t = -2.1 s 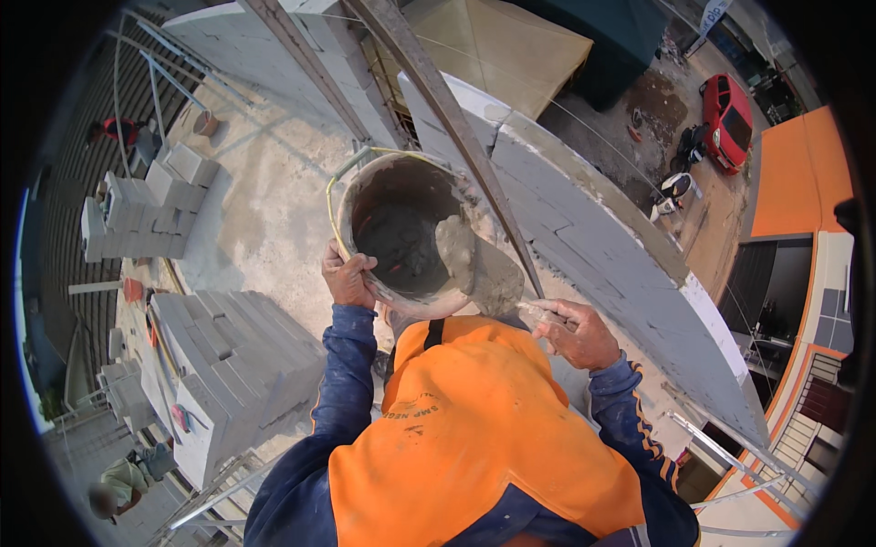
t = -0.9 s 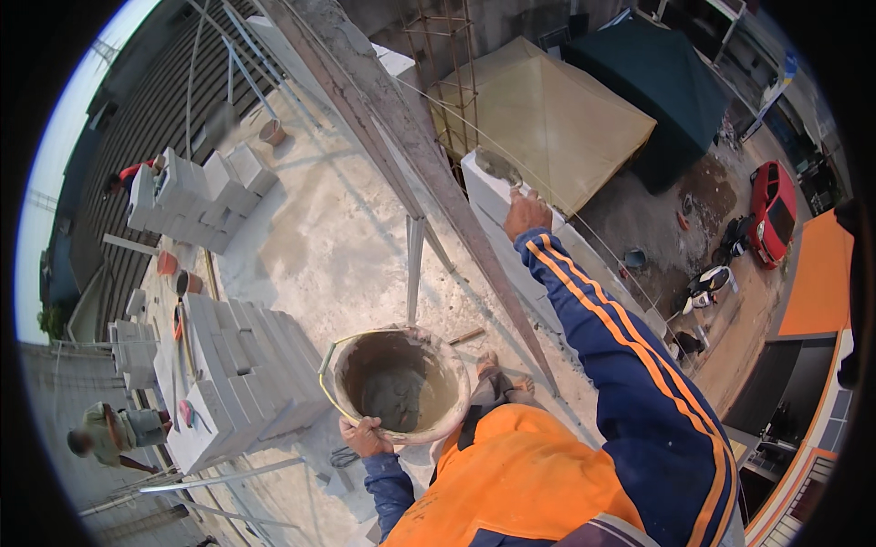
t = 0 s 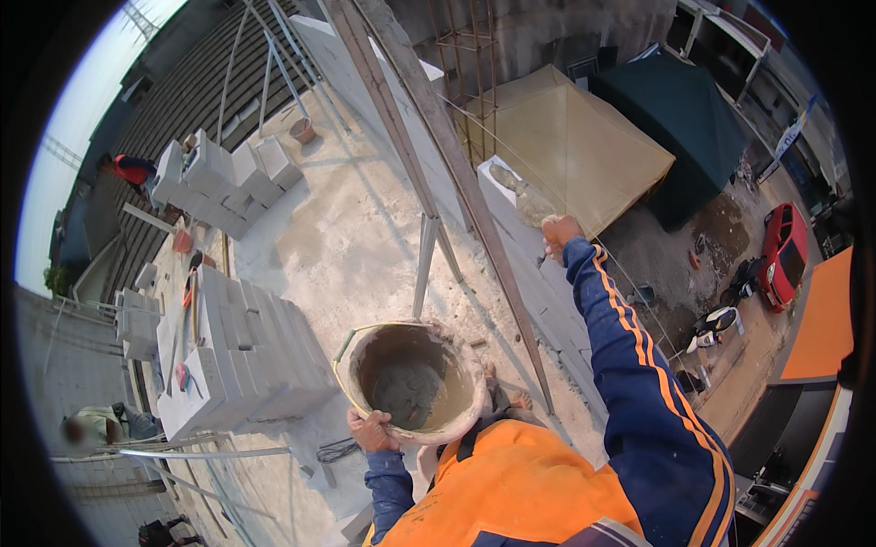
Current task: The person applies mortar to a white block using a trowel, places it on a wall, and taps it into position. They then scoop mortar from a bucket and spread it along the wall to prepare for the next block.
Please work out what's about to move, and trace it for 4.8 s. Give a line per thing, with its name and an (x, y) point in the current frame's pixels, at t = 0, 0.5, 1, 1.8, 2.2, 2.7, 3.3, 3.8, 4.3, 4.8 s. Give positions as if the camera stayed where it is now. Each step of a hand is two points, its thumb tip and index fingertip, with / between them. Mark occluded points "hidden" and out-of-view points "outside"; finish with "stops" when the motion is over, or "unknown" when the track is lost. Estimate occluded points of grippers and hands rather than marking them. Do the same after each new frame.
mortar-stained pink bucket with yellow handle: (411, 383) (417, 402) (419, 389) (426, 390) (455, 394) (456, 398) (446, 378) (436, 393) (424, 407) (435, 396)
metal masonry trowel: (534, 205) (525, 196) (539, 211) (581, 272) (503, 379) (454, 420) (530, 381) (554, 242) (555, 215) (585, 263)
left hand: (380, 415)/(367, 409) (388, 433)/(374, 430) (389, 420)/(375, 418) (404, 418)/(389, 409) (424, 418)/(413, 416) (425, 423)/(410, 417) (406, 411)/(391, 404) (393, 428)/(378, 420) (391, 446)/(373, 444) (407, 424)/(392, 425)
right hand: (538, 222)/(537, 223) (531, 210)/(534, 217) (549, 229)/(551, 239) (598, 307)/(599, 303) (543, 407)/(547, 392) (477, 427)/(483, 426) (581, 417)/(576, 418) (563, 264)/(562, 267) (568, 258)/(574, 240) (598, 307)/(607, 291)

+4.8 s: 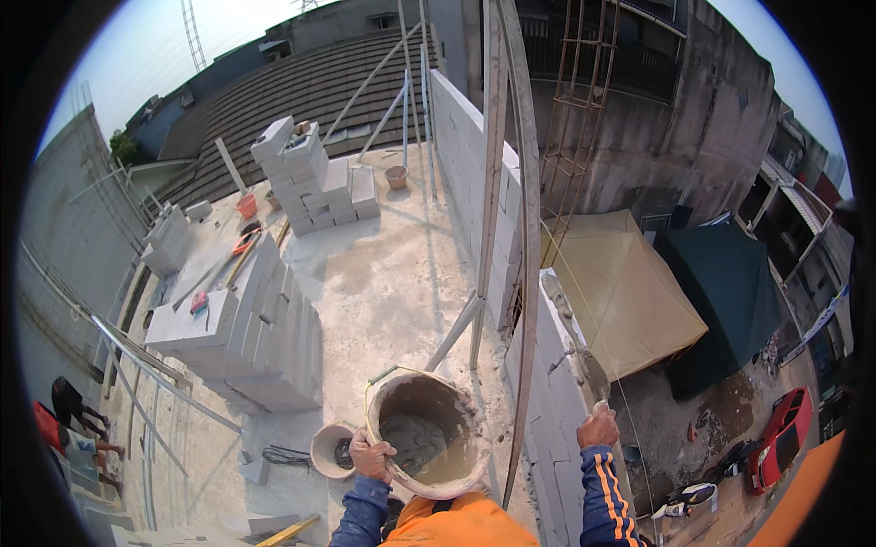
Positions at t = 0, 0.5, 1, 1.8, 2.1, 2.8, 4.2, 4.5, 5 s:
mortar-stained pink bucket with yellow handle: (426, 433) (428, 422) (434, 431) (458, 453) (437, 458) (401, 484) (390, 411) (403, 404) (429, 439)
metal masonry trowel: (593, 379) (594, 415) (471, 445) (485, 470) (563, 435) (610, 416) (585, 375) (592, 399) (588, 393)
left hand: (389, 446)/(376, 440) (402, 434)/(392, 428) (409, 443)/(393, 435) (408, 464)/(397, 455) (391, 478)/(377, 470) (357, 503)/(341, 499) (348, 424)/(337, 410) (359, 411)/(350, 397) (384, 449)/(373, 437)
right hand: (590, 419)/(603, 409) (569, 475)/(584, 462) (453, 484)/(460, 471) (520, 508)/(513, 504) (583, 476)/(575, 472) (602, 450)/(616, 439) (585, 394)/(582, 398) (592, 417)/(587, 424) (589, 417)/(589, 423)

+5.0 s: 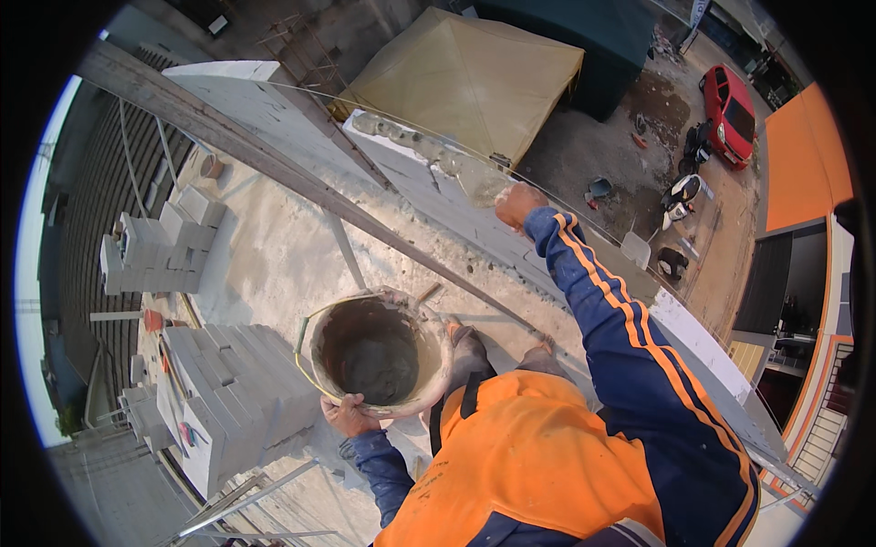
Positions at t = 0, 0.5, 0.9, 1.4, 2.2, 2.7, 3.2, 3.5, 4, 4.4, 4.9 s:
mortar-stained pink bucket with yellow handle: (379, 354) (459, 387) (512, 367) (521, 351) (479, 390) (493, 384) (522, 382) (502, 372) (495, 369) (483, 381) (481, 387)
metal masonry trowel: (483, 185) (550, 227) (527, 332) (523, 375) (560, 215) (575, 288) (550, 358) (531, 379) (543, 345) (602, 242) (634, 282)
left hand: (355, 397)/(339, 397) (436, 429)/(420, 435) (491, 404)/(480, 407) (488, 393)/(474, 393) (457, 433)/(445, 442) (476, 416)/(464, 425) (508, 394)/(484, 364) (490, 396)/(478, 396) (467, 412)/(454, 421) (456, 424)/(445, 432) (456, 427)/(444, 439)
right hand: (503, 205)/(510, 210) (569, 254)/(570, 250) (571, 351)/(563, 336) (575, 379)/(568, 377) (585, 255)/(583, 232) (617, 324)/(616, 308) (568, 371)/(555, 360) (568, 381)/(561, 369) (601, 361)/(589, 353) (621, 280)/(619, 261) (652, 325)/(655, 304)

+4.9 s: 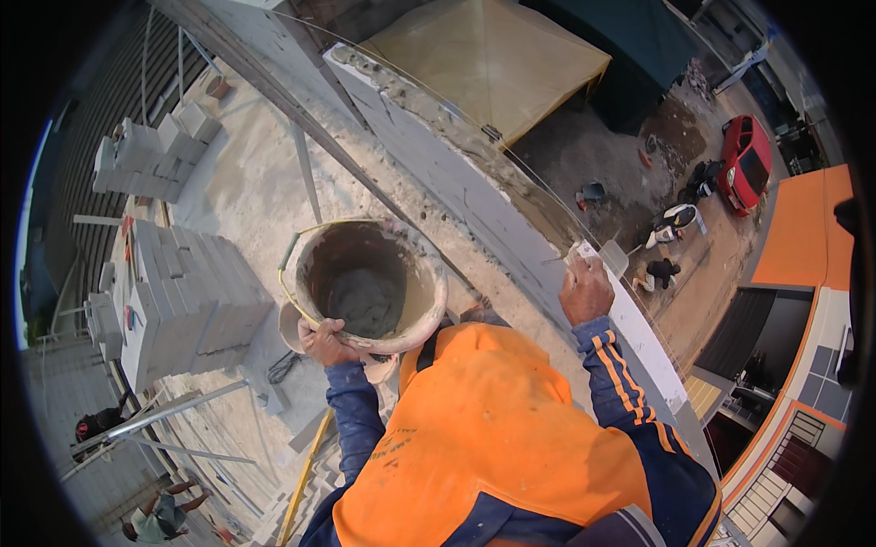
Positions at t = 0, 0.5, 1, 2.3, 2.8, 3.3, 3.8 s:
mortar-stained pink bucket with yellow handle: (365, 286) (374, 279) (361, 309) (378, 330) (382, 327) (369, 336) (371, 330)
metal masonry trowel: (554, 226) (499, 243) (413, 310) (560, 243) (562, 255) (519, 195) (564, 252)
left hand: (333, 320)/(318, 328) (346, 312)/(332, 314) (354, 321)/(332, 283) (343, 371)/(328, 377) (346, 370)/(330, 377) (346, 384)/(331, 393) (345, 380)/(331, 387)
right hand: (569, 276)/(576, 254) (539, 304)/(540, 287) (425, 331)/(416, 313) (588, 294)/(593, 274) (579, 294)/(573, 287) (529, 225)/(534, 217) (575, 286)/(577, 279)

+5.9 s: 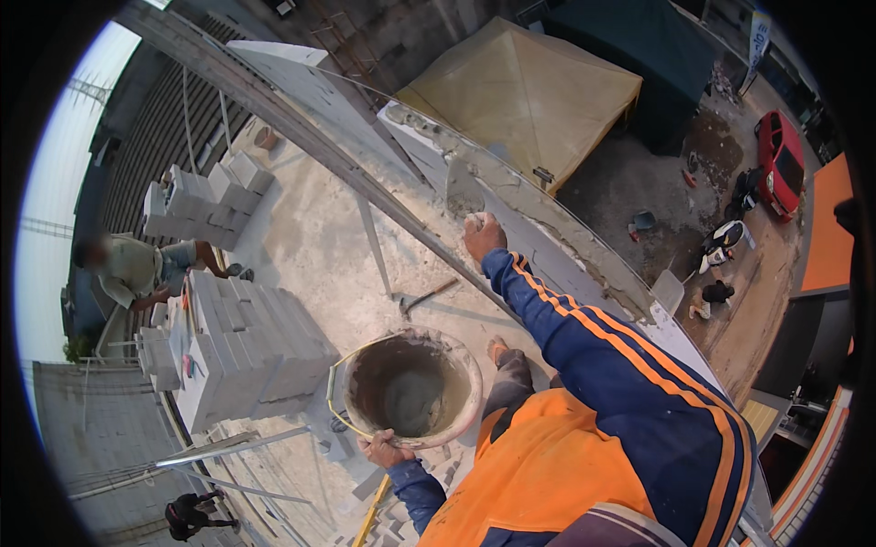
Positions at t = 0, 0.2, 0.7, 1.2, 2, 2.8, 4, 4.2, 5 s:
mortar-stained pink bucket with yellow handle: (411, 387) (413, 395) (430, 390) (440, 397) (457, 412) (454, 407) (475, 424) (456, 422) (357, 464)
metal masonry trowel: (464, 193) (492, 209) (562, 243) (574, 250) (618, 287) (651, 295) (481, 382) (475, 438) (432, 440)
left hand: (386, 433)/(371, 433) (388, 436)/(373, 440) (400, 434)/(385, 439) (416, 443)/(399, 447) (428, 455)/(413, 460) (423, 451)/(407, 456) (462, 457)/(449, 458) (449, 455)/(437, 458) (372, 475)/(363, 483)
right hand: (467, 219)/(477, 218) (492, 246)/(500, 242) (561, 282)/(561, 280) (570, 284)/(574, 283) (619, 316)/(628, 306) (659, 328)/(661, 324) (527, 407)/(511, 393) (513, 422)/(493, 416) (437, 429)/(425, 420)

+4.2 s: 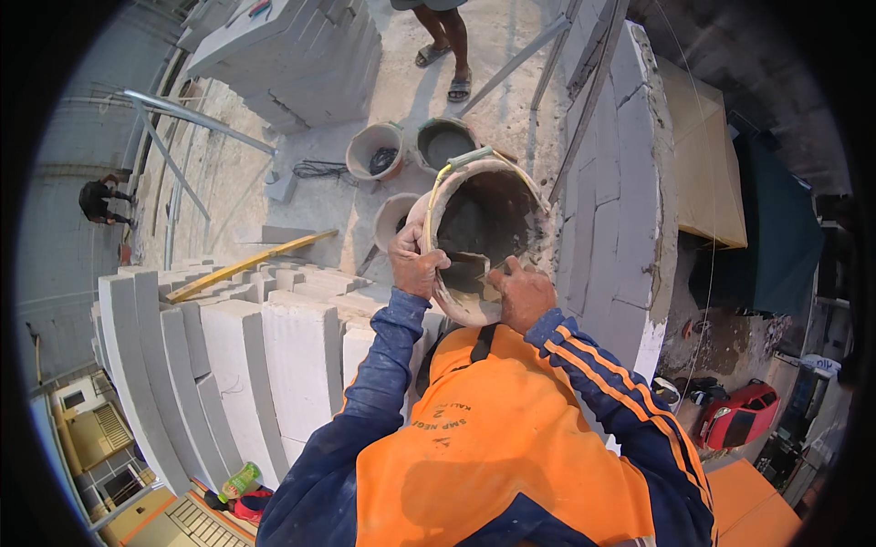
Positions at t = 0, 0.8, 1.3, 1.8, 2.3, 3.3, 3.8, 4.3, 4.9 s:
mortar-stained pink bucket with yellow handle: (483, 238) (363, 183) (385, 185) (392, 200) (385, 187) (353, 154) (338, 130) (334, 139) (415, 215)
metal masonry trowel: (465, 271) (420, 238) (392, 207) (456, 151) (450, 152) (364, 138) (371, 140) (356, 116) (424, 213)
left hand: (443, 260)/(430, 252) (364, 206)/(347, 205) (358, 214)/(350, 211) (377, 224)/(367, 223) (368, 212)/(360, 211) (333, 182)/(320, 185) (321, 164)/(310, 171) (305, 176)/(293, 183) (360, 228)/(356, 218)
right hand: (509, 291)/(499, 270) (440, 232)/(434, 217) (440, 211)/(431, 210) (474, 173)/(469, 161) (478, 183)/(468, 165) (408, 170)/(384, 153) (408, 159)/(387, 145) (388, 163)/(374, 135) (433, 259)/(439, 248)

